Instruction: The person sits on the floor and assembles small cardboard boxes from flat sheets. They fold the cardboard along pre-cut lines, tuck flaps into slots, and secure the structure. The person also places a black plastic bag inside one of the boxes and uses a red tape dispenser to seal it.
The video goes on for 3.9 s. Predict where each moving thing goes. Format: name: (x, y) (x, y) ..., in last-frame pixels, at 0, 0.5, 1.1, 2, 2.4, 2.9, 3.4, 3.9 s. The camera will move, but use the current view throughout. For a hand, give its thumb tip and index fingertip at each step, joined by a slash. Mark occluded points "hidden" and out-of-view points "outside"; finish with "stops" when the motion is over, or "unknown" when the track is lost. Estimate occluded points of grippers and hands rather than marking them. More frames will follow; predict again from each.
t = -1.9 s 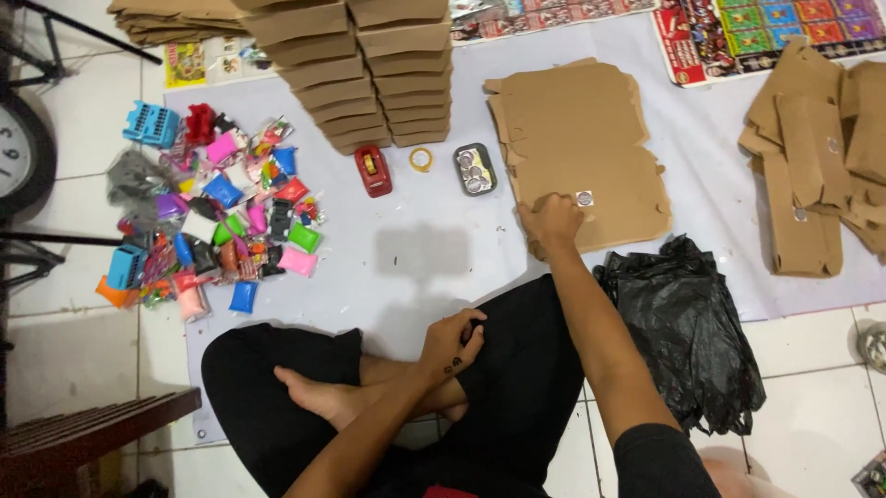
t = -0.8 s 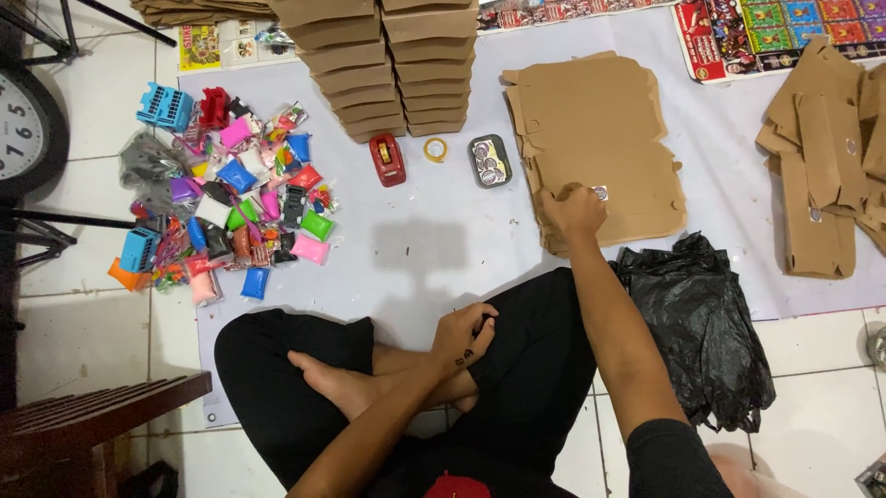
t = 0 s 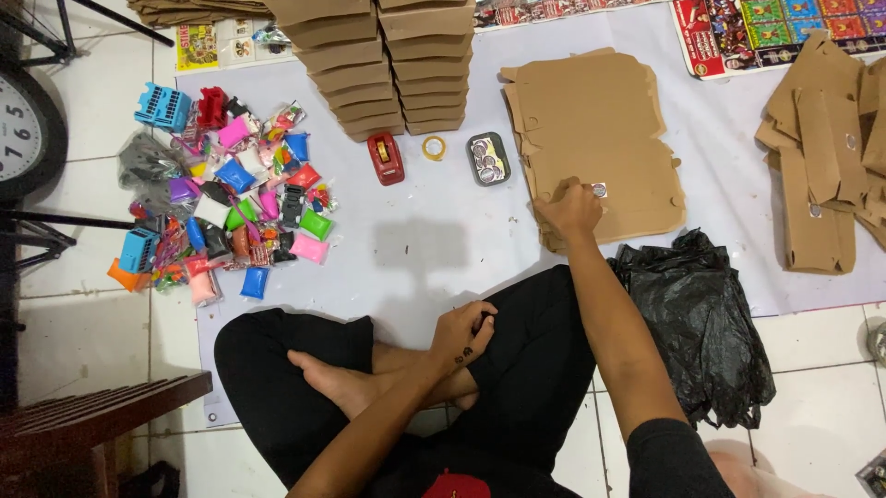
flat brown cardboard box blank with torn tab: (597, 147) (599, 146) (610, 139) (728, 212) (567, 357) (526, 351) (530, 412) (377, 388)
left hand: (489, 315)/(494, 312) (489, 315)/(494, 312) (489, 316)/(494, 314) (457, 329)/(411, 282) (221, 407)/(248, 291) (344, 442)/(368, 395) (360, 432)/(386, 419) (353, 389)/(393, 363)
right hand: (534, 202)/(560, 192) (549, 203)/(556, 208) (589, 176)/(589, 184) outside (755, 159)/(759, 154) (733, 60)/(752, 62) (644, 85)/(669, 92) (419, 391)/(417, 372)

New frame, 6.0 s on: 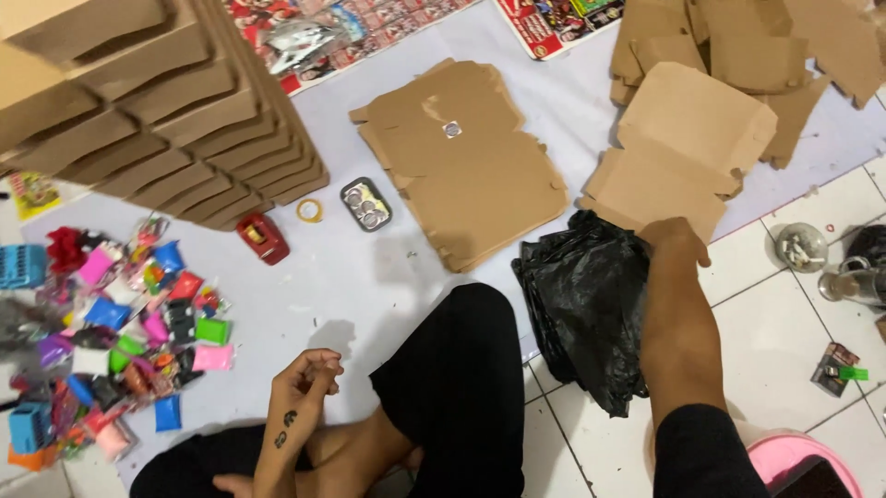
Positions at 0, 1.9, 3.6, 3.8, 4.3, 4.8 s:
brown cardboard box blank with round sticker: (464, 163) (464, 163) (423, 135) (366, 410) (255, 445) (243, 467)
left hand: (332, 369)/(340, 360) (334, 359)/(343, 356) (254, 440)/(269, 355) (244, 390)/(283, 352) outside/(152, 437) outside
right hand: (657, 235)/(656, 249) (487, 196)/(499, 167) (654, 123)/(644, 85) (545, 299)/(511, 267) (485, 399)/(473, 364) (419, 474)/(334, 384)

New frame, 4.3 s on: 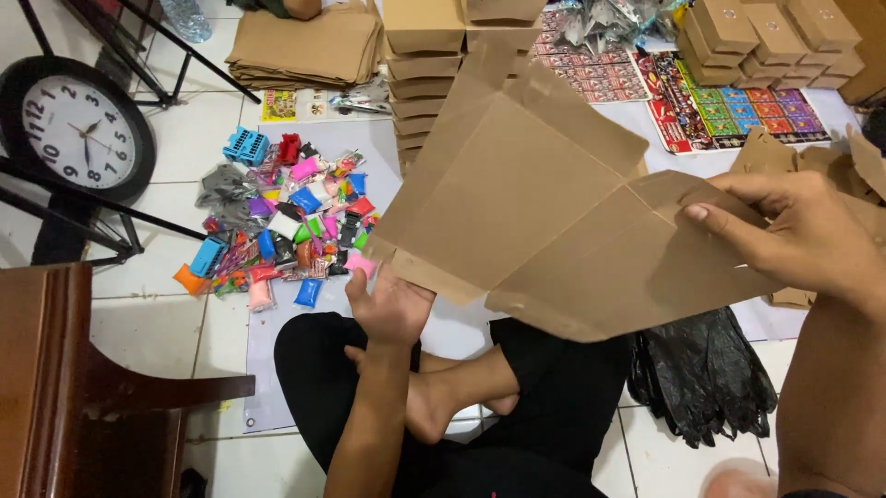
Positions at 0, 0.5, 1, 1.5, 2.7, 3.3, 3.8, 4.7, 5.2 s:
brown cardboard box blank with round sticker: (554, 214) (515, 240) (496, 248) (502, 262) (464, 235) (549, 230) (568, 271) (438, 242) (416, 288)
left hand: (360, 272)/(415, 232) (401, 268)/(408, 252) (379, 282)/(382, 265) (363, 280)/(364, 254) (340, 277)/(345, 257) (440, 290)/(425, 278) (507, 248)/(549, 282) (482, 241)/(481, 242) (536, 291)/(519, 303)
right hand: (700, 220)/(693, 206) (667, 234)/(661, 164) (646, 248)/(622, 205) (641, 286)/(636, 272) (604, 270)/(602, 233) (622, 238)/(603, 215) (598, 263)/(573, 254) (526, 252)/(529, 237) (508, 250)/(512, 261)

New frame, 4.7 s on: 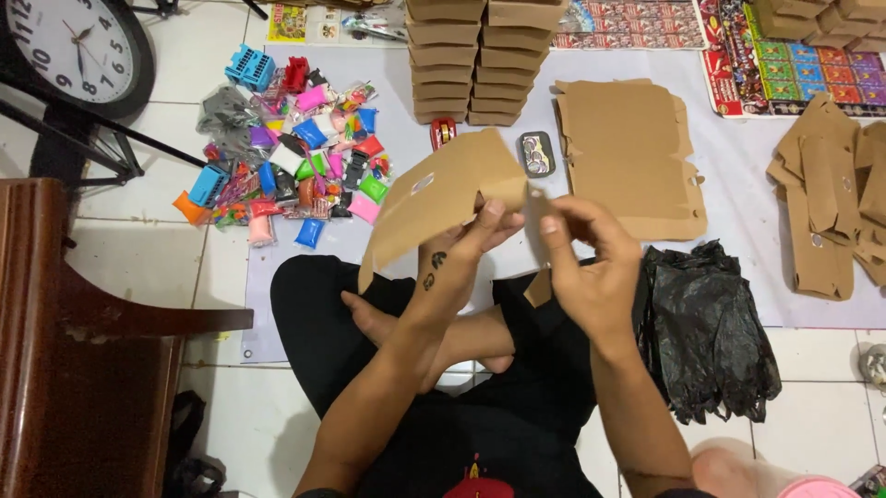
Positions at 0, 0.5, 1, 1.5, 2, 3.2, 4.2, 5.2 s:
brown cardboard box blank with round sticker: (450, 201) (422, 248) (418, 263) (414, 260) (491, 257) (601, 278) (628, 266) (607, 260)
left hand: (498, 203)/(497, 204) (552, 262)/(531, 273) (563, 357)/(530, 348) (490, 346)/(469, 334) (552, 274)/(556, 276) (651, 310)/(641, 307) (581, 261)/(542, 202) (490, 280)/(521, 263)
right hand: (547, 219)/(552, 203) (526, 216)/(530, 228) (537, 217)/(537, 230) (528, 236)/(530, 247) (587, 273)/(576, 271) (672, 301)/(669, 304) (653, 277)/(653, 279) (560, 247)/(579, 220)

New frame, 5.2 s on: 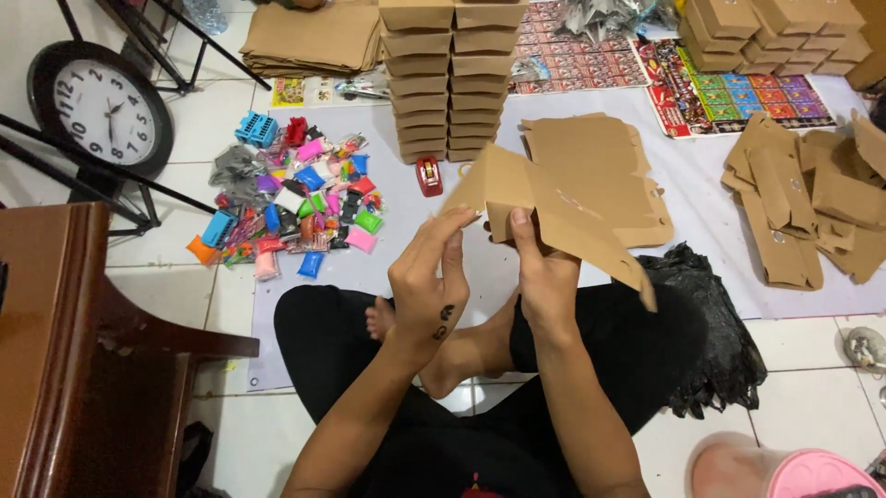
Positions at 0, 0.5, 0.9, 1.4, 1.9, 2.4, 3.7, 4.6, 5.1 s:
brown cardboard box blank with round sticker: (547, 214) (553, 239) (559, 240) (550, 217) (511, 201) (506, 206) (495, 199) (466, 242) (415, 180)
left hand: (452, 230)/(474, 212) (463, 255)/(471, 237) (469, 237)/(473, 238) (455, 197)/(459, 202) (451, 181)/(451, 180) (457, 182)/(454, 176) (453, 219)/(460, 210) (458, 246)/(431, 231) (377, 223)/(387, 220)
right hand: (513, 215)/(531, 197) (517, 232)/(525, 214) (535, 228)/(532, 210) (496, 215)/(490, 202) (468, 217)/(469, 205) (479, 218)/(477, 206) (467, 203)/(467, 219) (427, 295)/(439, 292) (490, 221)/(492, 203)

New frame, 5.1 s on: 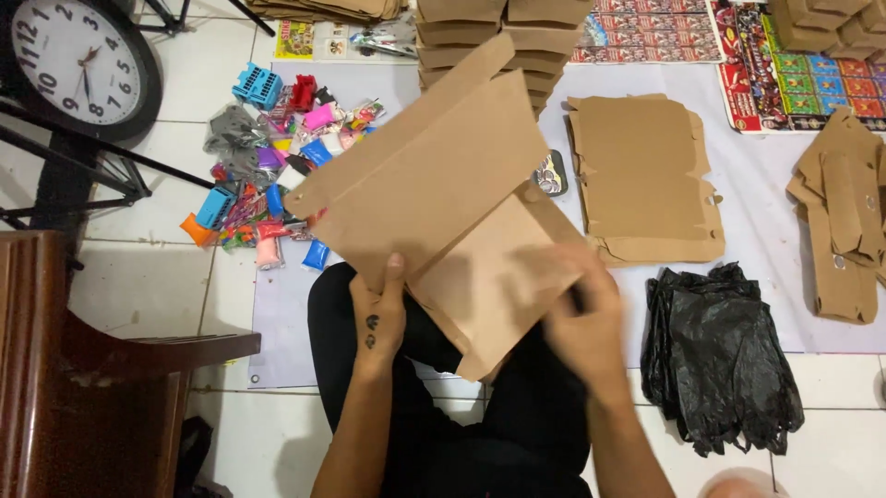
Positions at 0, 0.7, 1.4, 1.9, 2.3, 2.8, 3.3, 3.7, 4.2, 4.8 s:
brown cardboard box blank with round sticker: (443, 208) (502, 231) (486, 264) (509, 332) (504, 329) (498, 329) (509, 281) (490, 245) (508, 296) (537, 326)
left hand: (395, 261)/(406, 251) (412, 247)/(392, 218) (438, 254)/(389, 223) (491, 282)/(487, 279) (440, 275)/(438, 278) (437, 272)/(440, 271) (406, 252)/(406, 250) (415, 245)/(388, 211) (451, 274)/(451, 279) (492, 318)/(489, 298)
right hand: (534, 283)/(540, 263) (534, 285)/(579, 229) (529, 261)/(523, 255) (537, 289)/(536, 291) (574, 293)/(567, 288) (570, 279)/(564, 277) (651, 303)/(589, 247) (595, 255)/(579, 225) (587, 325)/(579, 300) (599, 340)/(597, 361)

